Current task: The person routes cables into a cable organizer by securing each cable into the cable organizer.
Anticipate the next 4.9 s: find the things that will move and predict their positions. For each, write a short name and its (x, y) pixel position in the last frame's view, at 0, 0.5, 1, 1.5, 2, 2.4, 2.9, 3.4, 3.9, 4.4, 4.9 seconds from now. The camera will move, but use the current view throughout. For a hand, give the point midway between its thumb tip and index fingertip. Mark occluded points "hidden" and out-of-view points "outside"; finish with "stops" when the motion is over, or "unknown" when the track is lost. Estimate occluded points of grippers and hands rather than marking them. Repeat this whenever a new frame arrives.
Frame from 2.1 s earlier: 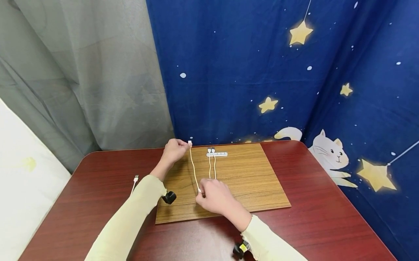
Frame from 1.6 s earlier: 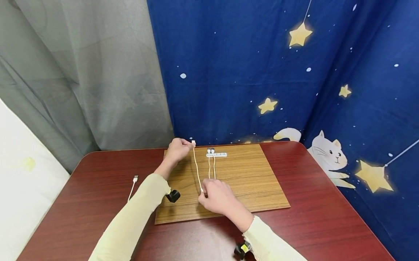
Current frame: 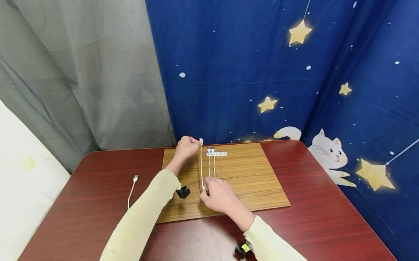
white USB cable: (202, 166) (203, 166) (206, 166) (207, 165) (208, 166) (212, 165) (215, 165) stops
left hand: (197, 145) (200, 145) (202, 147) (205, 144) (205, 146) (208, 145) (210, 145) (212, 146) stops
right hand: (202, 192) (203, 192) (204, 191) (205, 191) (206, 190) (210, 189) (214, 188) stops

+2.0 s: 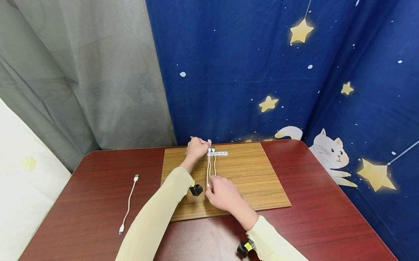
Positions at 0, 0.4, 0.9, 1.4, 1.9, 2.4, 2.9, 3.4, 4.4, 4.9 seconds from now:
white USB cable: (208, 165) (213, 164) (215, 164) (218, 164) stops
left hand: (205, 146) (209, 145) (211, 144) (213, 145) stops
right hand: (206, 189) (210, 189) (215, 188) (218, 187) (217, 187) (216, 187) (218, 187) (220, 186) stops

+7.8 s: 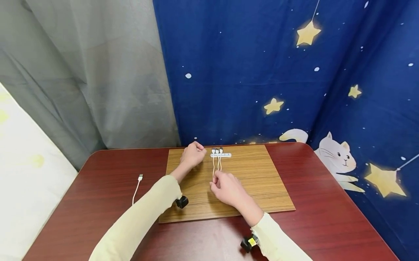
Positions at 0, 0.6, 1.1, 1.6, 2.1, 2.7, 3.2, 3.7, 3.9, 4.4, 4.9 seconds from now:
left hand: (199, 151) (191, 154) (174, 158) (155, 164) (142, 169) (136, 171) (134, 175) stops
right hand: (209, 185) (201, 191) (196, 193) (188, 198) (179, 202) (165, 206) (150, 215) (132, 227) (127, 230) (121, 232) (120, 233)

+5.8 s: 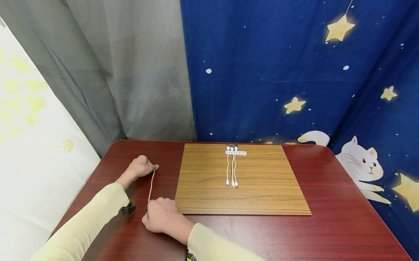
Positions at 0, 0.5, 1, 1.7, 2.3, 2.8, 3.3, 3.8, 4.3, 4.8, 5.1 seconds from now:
white USB cable: (151, 188) (152, 186) (154, 182) (158, 181) (163, 179) (167, 177) (172, 175) (177, 174) (181, 172) (185, 172) (188, 172)
left hand: (150, 170) (149, 167) (151, 164) (154, 162) (159, 158) (163, 156) (167, 154) (172, 152) (175, 151) (178, 151) (181, 151)
right hand: (146, 218) (147, 213) (150, 209) (156, 209) (162, 207) (166, 206) (171, 204) (178, 203) (183, 201) (187, 200) (189, 200)

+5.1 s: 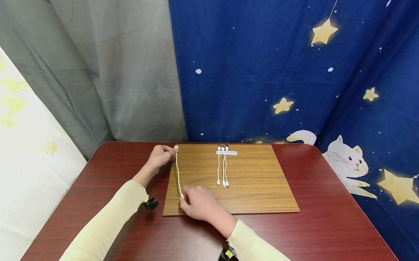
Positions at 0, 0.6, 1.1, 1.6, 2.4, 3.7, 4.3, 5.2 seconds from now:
white USB cable: (178, 173) (185, 171) (193, 170) (199, 169) (208, 169) (216, 167) (221, 166) (224, 166)
left hand: (172, 152) (180, 151) (189, 150) (197, 148) (205, 149) (214, 148) (218, 147) (220, 146)
right hand: (180, 201) (186, 200) (192, 199) (197, 198) (206, 198) (214, 195) (218, 193) (223, 189)

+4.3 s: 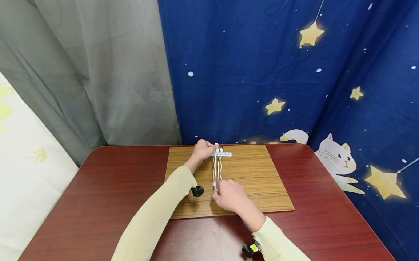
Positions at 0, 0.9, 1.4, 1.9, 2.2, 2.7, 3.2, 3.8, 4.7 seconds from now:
white USB cable: (215, 167) (219, 167) (221, 168) (223, 167) (223, 166) (224, 165) (226, 165) stops
left hand: (212, 148) (215, 148) (217, 148) (220, 147) (219, 146) (220, 145) (221, 147) stops
right hand: (214, 194) (219, 190) (222, 189) (222, 188) (222, 187) (224, 186) (227, 185) (230, 185) (233, 185)

